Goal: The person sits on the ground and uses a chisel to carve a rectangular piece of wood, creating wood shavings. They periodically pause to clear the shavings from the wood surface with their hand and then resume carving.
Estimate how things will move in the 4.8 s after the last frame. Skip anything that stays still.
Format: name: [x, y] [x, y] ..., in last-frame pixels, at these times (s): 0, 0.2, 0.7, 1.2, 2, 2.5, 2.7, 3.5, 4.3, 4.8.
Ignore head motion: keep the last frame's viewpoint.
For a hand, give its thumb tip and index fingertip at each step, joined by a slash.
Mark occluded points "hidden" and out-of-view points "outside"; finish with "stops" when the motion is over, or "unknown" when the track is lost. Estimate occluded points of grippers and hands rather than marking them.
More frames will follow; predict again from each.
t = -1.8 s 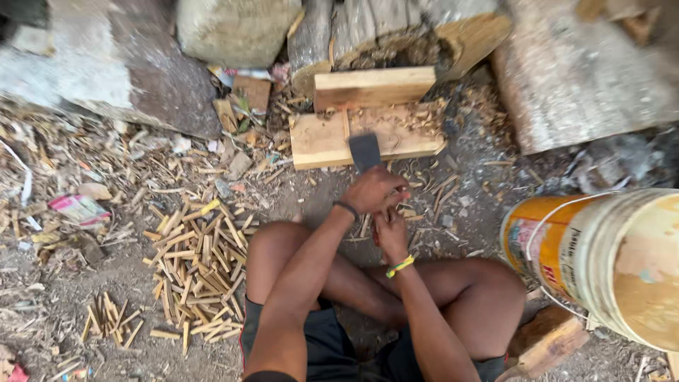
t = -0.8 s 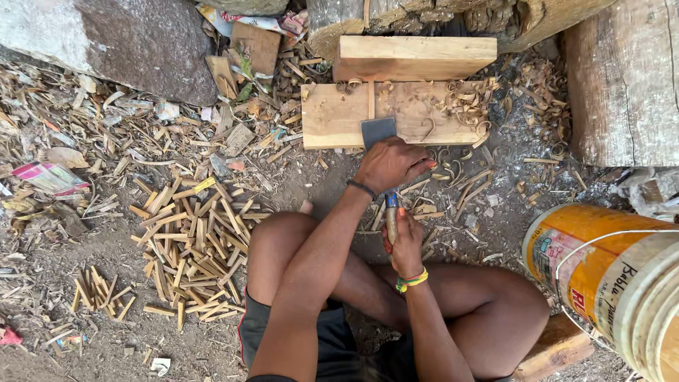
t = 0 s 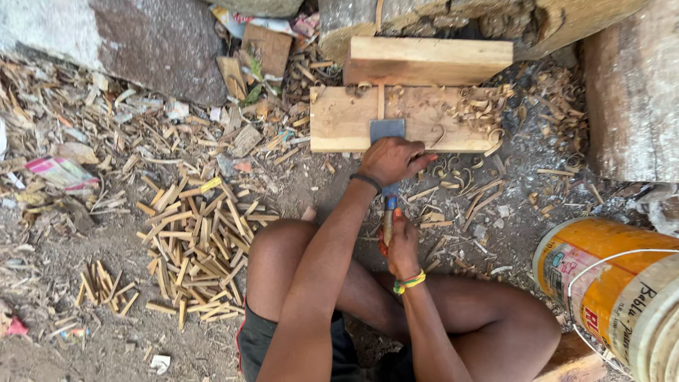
wide chisel with wooden handle: [388, 178] [388, 170] [384, 148] [449, 183] [428, 195] [427, 197] [427, 198] [428, 196] [409, 194] [411, 194]
small thin wooden stick: [381, 102] [381, 102] hidden hidden [395, 97] [393, 98] [394, 96] [393, 92] [399, 104] [399, 104]
left hand: [433, 161]/[419, 158] [435, 152]/[419, 149] [431, 130]/[413, 129] [404, 140]/[393, 116] [397, 130]/[398, 113] [398, 130]/[399, 101] [396, 128]/[396, 105] [426, 151]/[416, 106] [458, 194]/[449, 179] [459, 190]/[450, 181]
right hand: [401, 214]/[386, 227] [399, 202]/[384, 217] [392, 182]/[376, 193] [447, 216]/[424, 219] [430, 226]/[413, 234] [432, 229]/[417, 237] [432, 230]/[416, 237] [432, 230]/[418, 238] [419, 223]/[406, 233] [421, 227]/[406, 236]

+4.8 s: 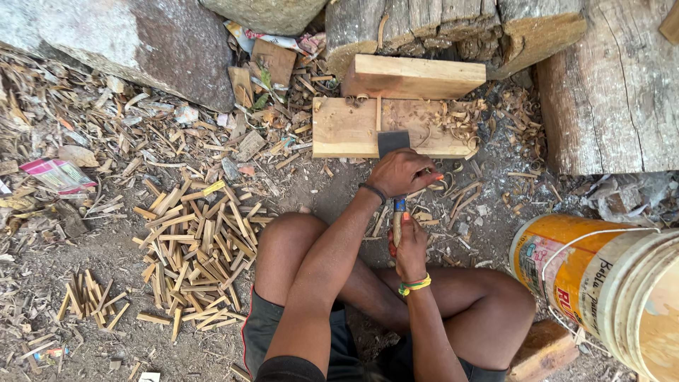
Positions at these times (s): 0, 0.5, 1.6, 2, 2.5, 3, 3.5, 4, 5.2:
wide chisel with wooden handle: [397, 186] [397, 187] [390, 175] [391, 157] [412, 162] [436, 211] [437, 207] [423, 197] [396, 189]
left hand: [439, 178]/[430, 172] [439, 177]/[430, 171] [431, 163]/[416, 160] [433, 144]/[415, 142] [411, 150]/[401, 142] [389, 139]/[384, 111] [379, 131]/[375, 109] [376, 128]/[375, 105] [437, 184]/[431, 166]
right hand: [407, 215]/[394, 226] [407, 215]/[394, 226] [398, 206]/[385, 218] [397, 182]/[381, 195] [423, 181]/[402, 192] [438, 237]/[421, 245] [437, 236]/[421, 242] [424, 229]/[412, 236] [407, 214]/[394, 225]

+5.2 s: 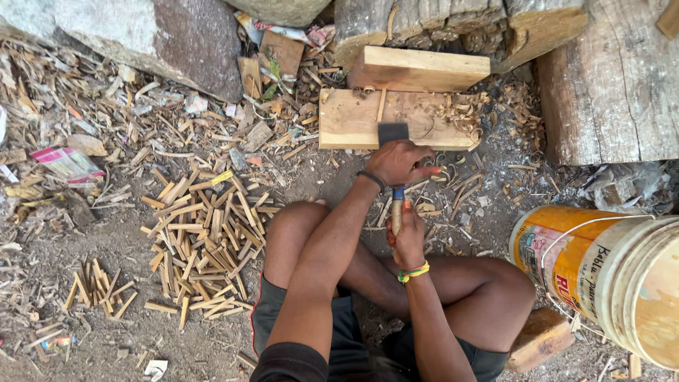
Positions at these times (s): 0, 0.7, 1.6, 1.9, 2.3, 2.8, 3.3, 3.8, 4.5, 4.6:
wide chisel with wooden handle: [397, 177] [394, 177] [391, 171] [389, 160] [389, 145] [415, 144] [422, 184] [417, 180] [397, 175] [397, 176]
left hand: [438, 171]/[432, 155] [434, 165]/[425, 155] [429, 161]/[413, 152] [429, 150]/[412, 144] [432, 137]/[416, 125] [415, 146]/[412, 129] [384, 130]/[381, 111] [389, 133]/[384, 96] [438, 177]/[435, 158] [437, 174]/[429, 161]
right hand: [408, 202]/[395, 213] [407, 200]/[392, 212] [398, 200]/[386, 213] [396, 191]/[382, 202] [397, 172]/[381, 184] [425, 174]/[405, 182] [430, 209]/[412, 219] [425, 207]/[410, 216] [407, 202]/[395, 214] [407, 202]/[395, 214]

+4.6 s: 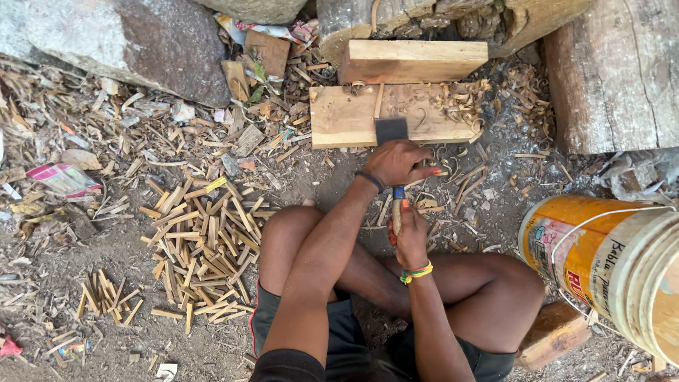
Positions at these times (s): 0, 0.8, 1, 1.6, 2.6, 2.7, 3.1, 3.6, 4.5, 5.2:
wide chisel with wooden handle: [396, 175] [397, 175] [397, 175] [394, 175] [393, 140] [392, 138] [401, 161] [406, 169] [404, 167] [400, 164]
left hand: [437, 171]/[429, 158] [437, 170]/[429, 159] [437, 170]/[428, 159] [432, 162]/[422, 158] [430, 121]/[418, 121] [437, 125]/[424, 125] [441, 151]/[430, 149] [445, 163]/[433, 163] [439, 153]/[423, 157] [436, 153]/[422, 154]
right hand: [407, 201]/[395, 214] [408, 202]/[395, 214] [408, 202]/[396, 214] [404, 202]/[391, 212] [401, 164]/[385, 177] [408, 161]/[389, 173] [417, 184]/[403, 200] [421, 193]/[409, 208] [415, 192]/[406, 209] [410, 191]/[400, 204]

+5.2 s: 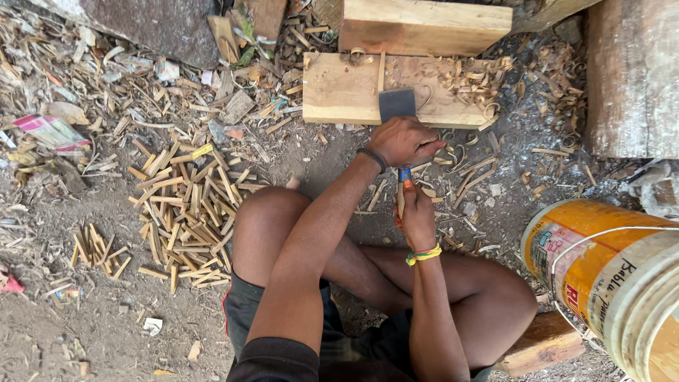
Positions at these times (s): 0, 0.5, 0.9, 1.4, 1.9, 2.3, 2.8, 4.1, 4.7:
wide chisel with wooden handle: [402, 154] [401, 148] [400, 145] [400, 131] [403, 130] [406, 154] [405, 157] [400, 126] [399, 115]
left hand: [442, 147]/[428, 145] [442, 144]/[427, 143] [440, 141]/[427, 140] [448, 122]/[435, 124] [454, 121]/[442, 119] [452, 144]/[436, 140] [448, 147]/[436, 143] [441, 110]/[423, 112] [433, 98]/[427, 93]
right hand: [410, 185]/[397, 196] [407, 177]/[394, 192] [405, 176]/[393, 190] [405, 165]/[390, 174] [414, 159]/[394, 170] [418, 186]/[402, 201] [417, 186]/[404, 199] [402, 161]/[387, 175] [408, 142]/[389, 155]

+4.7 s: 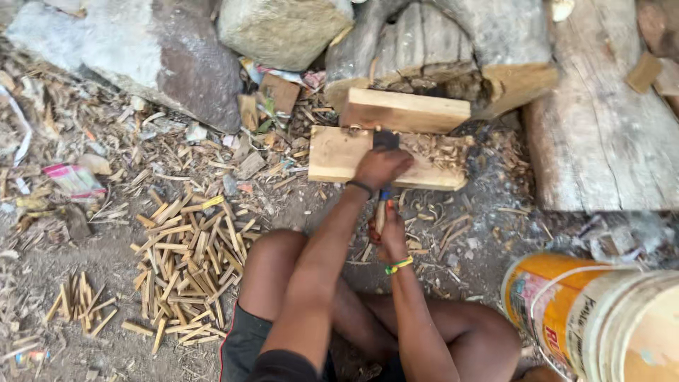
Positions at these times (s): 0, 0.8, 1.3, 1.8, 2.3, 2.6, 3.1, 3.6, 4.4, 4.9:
wide chisel with wooden handle: [384, 181] [402, 206] [405, 206] [401, 208] [395, 214] [393, 214] [390, 210] [384, 202] [397, 186] [408, 206]
left hand: [410, 169]/[405, 165] [380, 166]/[377, 151] [380, 163]/[379, 141] [435, 213]/[431, 191] [427, 208]/[418, 203] [425, 205]/[413, 200] [421, 200]/[413, 194] [417, 192]/[408, 187] [434, 183]/[423, 179] [443, 212]/[434, 203]
right hand: [392, 203]/[376, 215] [406, 232]/[394, 241] [413, 233]/[400, 242] [413, 238]/[401, 249] [408, 241]/[396, 251] [406, 242]/[394, 252] [398, 242]/[387, 252] [391, 232]/[379, 241] [410, 209]/[392, 219] [421, 232]/[411, 244]

